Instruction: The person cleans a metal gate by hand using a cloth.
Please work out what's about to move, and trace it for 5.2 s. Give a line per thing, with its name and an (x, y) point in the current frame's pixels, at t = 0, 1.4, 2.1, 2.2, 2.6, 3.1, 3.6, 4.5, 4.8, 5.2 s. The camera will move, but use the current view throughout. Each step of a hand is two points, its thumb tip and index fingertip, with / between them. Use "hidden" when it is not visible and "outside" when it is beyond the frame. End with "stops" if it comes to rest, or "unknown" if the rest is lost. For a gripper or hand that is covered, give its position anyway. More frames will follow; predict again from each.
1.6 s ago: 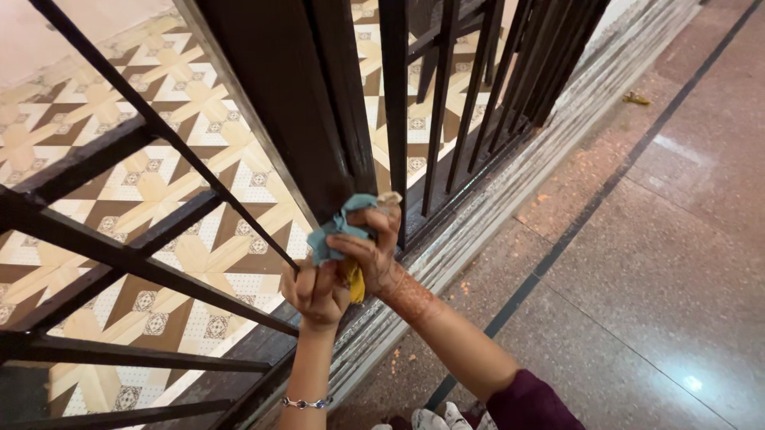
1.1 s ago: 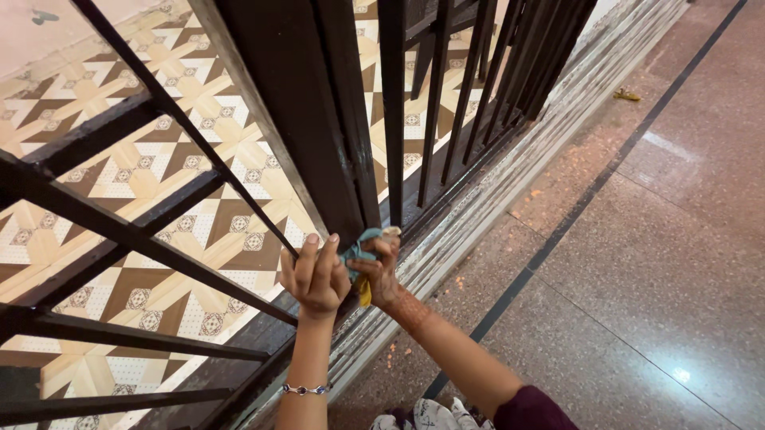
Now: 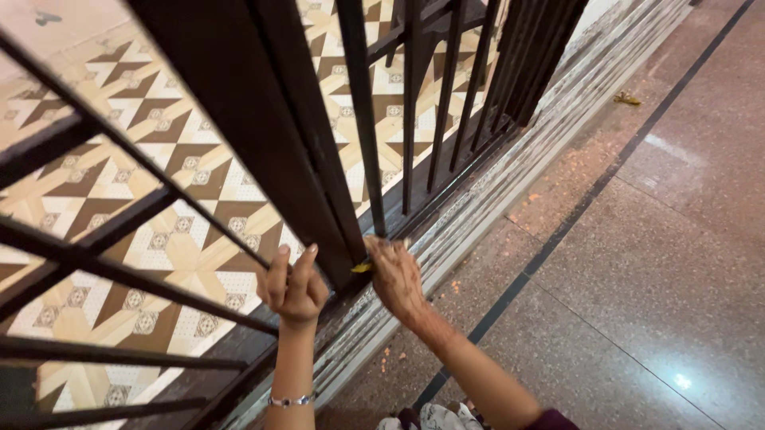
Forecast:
blue and yellow cloth: (363, 264) (360, 126) (362, 164) (367, 169) (372, 209) (396, 219) (370, 218) (378, 237) (376, 231) (397, 209)
left hand: (302, 261)/(315, 248) (338, 183)/(305, 154) (343, 166)/(313, 131) (349, 167)/(316, 132) (352, 161)/(319, 131) (320, 169)/(304, 137) (319, 175)/(313, 150) (331, 169)/(323, 137) (340, 170)/(322, 138) (331, 178)/(318, 137)
right hand: (378, 253)/(363, 234) (344, 137)/(349, 128) (346, 172)/(351, 162) (349, 179)/(353, 171) (357, 214)/(364, 207) (403, 232)/(407, 207) (376, 239)/(368, 225) (388, 259)/(372, 253) (380, 249)/(373, 247) (405, 224)/(400, 227)

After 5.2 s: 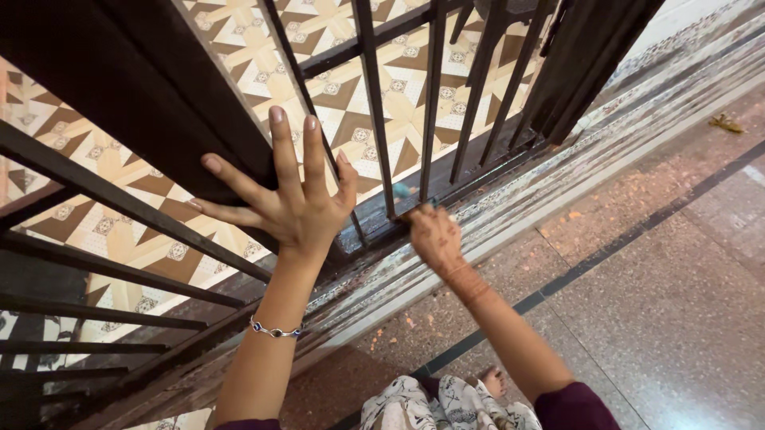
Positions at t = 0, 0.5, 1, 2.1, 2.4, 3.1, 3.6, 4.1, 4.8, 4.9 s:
blue and yellow cloth: (412, 201) (426, 185) (457, 187) (384, 188) (391, 200) (447, 87) (422, 162) (485, 155) (450, 148) (442, 163)
left hand: (327, 162)/(309, 120) (328, 156)/(305, 125) (361, 162)/(345, 132) (370, 116)/(371, 72) (380, 122)/(402, 96) (428, 170)/(400, 118) (440, 142)/(378, 135) (437, 130)/(375, 132) (439, 132)/(374, 133) (438, 131)/(373, 142)
right hand: (417, 217)/(412, 219) (429, 205)/(428, 210) (464, 197)/(453, 183) (384, 194)/(392, 174) (397, 209)/(403, 186) (438, 80)/(437, 77) (419, 166)/(417, 161) (483, 165)/(479, 146) (446, 155)/(457, 140) (443, 169)/(451, 157)

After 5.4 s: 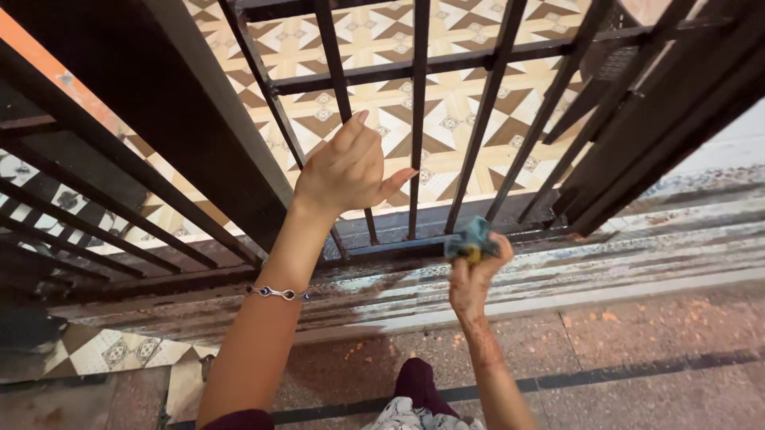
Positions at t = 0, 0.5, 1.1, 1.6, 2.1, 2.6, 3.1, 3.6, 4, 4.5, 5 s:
blue and yellow cloth: (471, 241) (484, 242) (452, 245) (394, 236) (400, 229) (499, 216) (480, 216) (497, 213) (510, 216) (476, 121) (446, 167)
left hand: (417, 172)/(361, 164) (417, 170)/(358, 159) (415, 178)/(359, 167) (415, 173)/(363, 160) (410, 169)/(357, 156) (398, 177)/(399, 164) (417, 203)/(407, 154) (423, 178)/(409, 163) (424, 177)/(409, 164) (409, 174)/(405, 157) (414, 174)/(403, 167)
right hand: (466, 256)/(495, 236) (461, 245)/(497, 244) (431, 252)/(433, 244) (387, 263)/(374, 243) (400, 267)/(389, 243) (471, 252)/(482, 227) (449, 243)/(467, 229) (469, 242)/(484, 231) (498, 236)/(497, 232) (464, 148)/(499, 120) (442, 165)/(450, 158)

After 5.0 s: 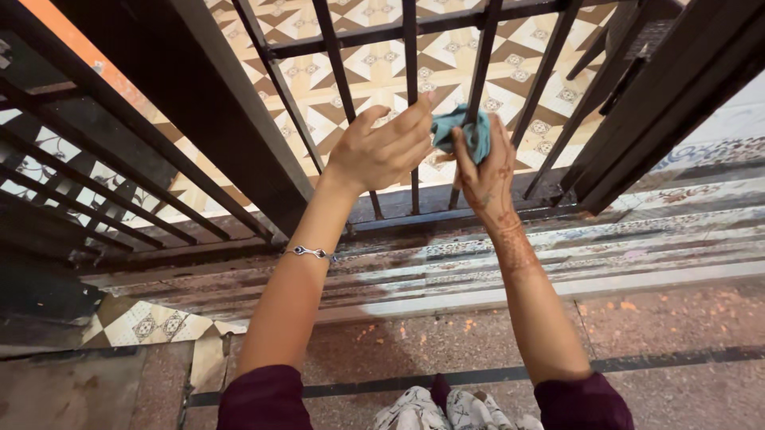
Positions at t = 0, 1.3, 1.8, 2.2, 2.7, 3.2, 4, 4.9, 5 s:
blue and yellow cloth: (463, 133) (510, 125) (492, 169) (502, 185) (596, 63) (574, 95) (657, 180) (594, 139) (586, 152)
left hand: (429, 138)/(417, 133) (426, 137)/(413, 130) (428, 138)/(416, 126) (424, 138)/(407, 133) (428, 141)/(410, 137) (519, 156)/(527, 115) (529, 148)/(503, 124) stops
right hand: (458, 131)/(467, 124) (506, 113)/(508, 115) (489, 162)/(495, 157) (496, 189)/(503, 180) (586, 54)/(615, 32) (563, 97)/(589, 79) (655, 194)/(703, 171) (585, 130)/(600, 127) (574, 147)/(587, 148)

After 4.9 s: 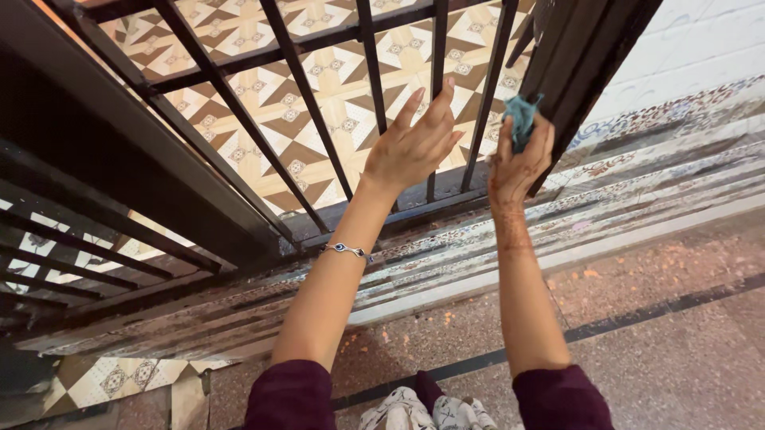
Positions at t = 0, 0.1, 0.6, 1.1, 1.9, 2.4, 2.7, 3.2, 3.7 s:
blue and yellow cloth: (520, 119) (517, 133) (527, 165) (619, 11) (526, 188) (519, 202) (516, 183) (511, 188) (455, 223)
right hand: (512, 113)/(524, 108) (506, 129)/(518, 129) (527, 162)/(553, 150) (604, 61)/(609, 23) (507, 202)/(526, 186) (513, 210)/(531, 198) (502, 200)/(509, 188) (506, 203)/(517, 187) (437, 235)/(454, 222)

